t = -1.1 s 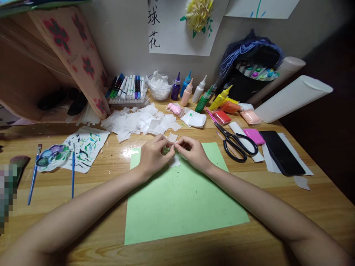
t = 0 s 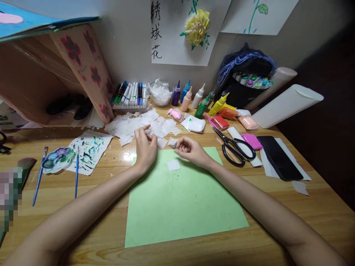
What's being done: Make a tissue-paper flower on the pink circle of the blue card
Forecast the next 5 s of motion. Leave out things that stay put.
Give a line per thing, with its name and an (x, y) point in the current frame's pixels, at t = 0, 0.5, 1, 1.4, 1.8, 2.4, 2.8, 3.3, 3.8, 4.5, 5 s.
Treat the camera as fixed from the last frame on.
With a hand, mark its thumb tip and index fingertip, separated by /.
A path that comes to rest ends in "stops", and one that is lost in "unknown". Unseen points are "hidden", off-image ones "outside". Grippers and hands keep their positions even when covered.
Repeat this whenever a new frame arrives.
small white tissue square: (174, 165) (173, 165) (176, 145) (175, 145) (176, 146) (176, 148) (176, 148) (177, 149) (175, 145) stops
left hand: (153, 135)/(152, 128) (153, 138)/(153, 131) (172, 146)/(170, 152) (172, 144)/(170, 152) (175, 147)/(171, 153) (175, 146)/(171, 151) (175, 148)/(172, 152) (176, 152)/(173, 154) (172, 149)/(168, 151) (174, 145)/(173, 148) (175, 145)/(173, 148)
right hand: (175, 152)/(176, 149) (180, 164)/(177, 165) (180, 147)/(181, 147) (180, 148)/(180, 148) (181, 149)/(180, 148) (181, 148)/(181, 148) (180, 150)/(176, 148) (180, 148)/(175, 149) (190, 134)/(187, 138) (177, 149)/(171, 143) (177, 149)/(172, 142)

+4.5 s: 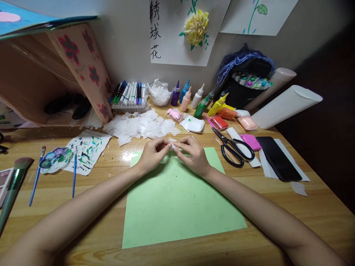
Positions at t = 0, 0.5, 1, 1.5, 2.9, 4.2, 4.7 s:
left hand: (173, 145)/(172, 148) (173, 145)/(172, 148) (172, 144)/(171, 149) (171, 143)/(169, 151) (170, 143)/(168, 149) (166, 146)/(166, 149) (171, 143)/(167, 140)
right hand: (176, 149)/(170, 143) (176, 150)/(170, 142) (176, 150)/(170, 143) (176, 151)/(169, 142) (175, 153)/(168, 142) (186, 139)/(184, 144) (183, 139)/(182, 144)

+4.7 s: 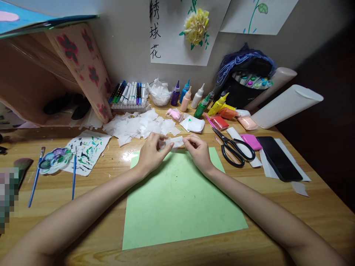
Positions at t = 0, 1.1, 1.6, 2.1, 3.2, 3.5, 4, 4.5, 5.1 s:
small white tissue square: (175, 143) (173, 150) (173, 148) (173, 142) hidden hidden hidden hidden hidden
pile of white tissue squares: (140, 125) (140, 125) (140, 125) (140, 125) (147, 129) (143, 126) (141, 124) (132, 120) (136, 121)
left hand: (171, 144)/(167, 141) (175, 151)/(172, 149) (172, 146)/(170, 147) (162, 137)/(160, 141) (139, 127)/(122, 115) (129, 120)/(117, 115) (131, 128)/(133, 122) (126, 123)/(125, 111) (131, 127)/(130, 117)
right hand: (184, 139)/(182, 144) (176, 147)/(173, 152) (177, 147)/(175, 150) (182, 143)/(181, 147) (169, 145)/(163, 146) (162, 128)/(159, 128) (153, 127)/(147, 123) (140, 130)/(129, 121) (143, 128)/(139, 117)

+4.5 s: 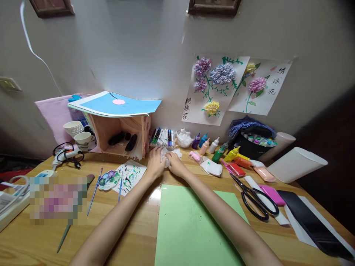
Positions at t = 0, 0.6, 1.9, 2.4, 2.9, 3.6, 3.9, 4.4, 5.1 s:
blue card with pink circle: (121, 105) (121, 105) (121, 105) (121, 105) (121, 105) (121, 105) (121, 105) (121, 105) (151, 102)
left hand: (163, 158)/(162, 149) (164, 161)/(164, 153) (169, 166)/(172, 164) (159, 180)/(162, 180) (104, 183)/(101, 174) (116, 188)/(105, 172) (115, 184)/(105, 170) (110, 146)/(115, 145) (109, 145)/(111, 142)
right hand: (170, 164)/(163, 156) (174, 163)/(171, 154) (213, 170)/(206, 164) unknown

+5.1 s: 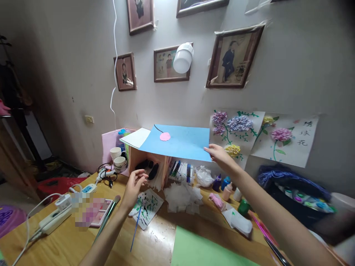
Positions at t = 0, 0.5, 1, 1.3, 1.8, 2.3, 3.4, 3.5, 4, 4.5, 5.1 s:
blue card with pink circle: (176, 142) (238, 241) outside outside stops
left hand: (144, 174)/(144, 170) (186, 209)/(184, 201) (185, 238)/(181, 218) (203, 260)/(210, 244) outside/(212, 247) outside/(208, 247) outside/(207, 244) outside/(208, 243) outside/(214, 251) (193, 249)/(197, 233) (196, 253)/(200, 249)
right hand: (200, 147)/(205, 150) (293, 258)/(297, 263) (254, 252)/(249, 244) (218, 259)/(207, 244) (217, 254)/(208, 243) (218, 260)/(207, 244) (217, 255)/(209, 233) (214, 256)/(207, 234) (217, 257)/(207, 241) (216, 258)/(206, 240) (280, 246)/(282, 252)

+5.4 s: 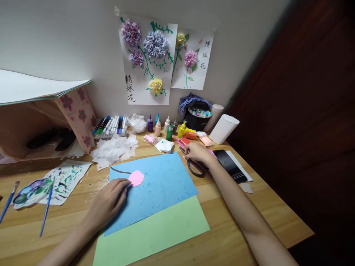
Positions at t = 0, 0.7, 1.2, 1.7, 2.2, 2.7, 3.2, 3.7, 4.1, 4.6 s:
thin peach clay tool: hidden hidden hidden (182, 146) (184, 143) (144, 152) (148, 157) (154, 169) stops
thin white tissue piece: hidden hidden hidden hidden hidden (111, 157) (131, 176) (137, 175) stops
left hand: (127, 193)/(132, 185) (125, 190)/(129, 182) (124, 190)/(128, 182) (124, 190)/(128, 182) (124, 189)/(128, 182) (114, 160)/(113, 156) (130, 169)/(132, 172) (136, 170)/(138, 171) stops
right hand: (187, 155)/(187, 155) (185, 157)/(186, 155) (188, 155)/(188, 153) (186, 156)/(187, 151) (185, 143)/(186, 144) (142, 157)/(138, 154) (144, 158)/(145, 158) (145, 166)/(144, 168) (143, 170)/(141, 171) (143, 168)/(142, 172)

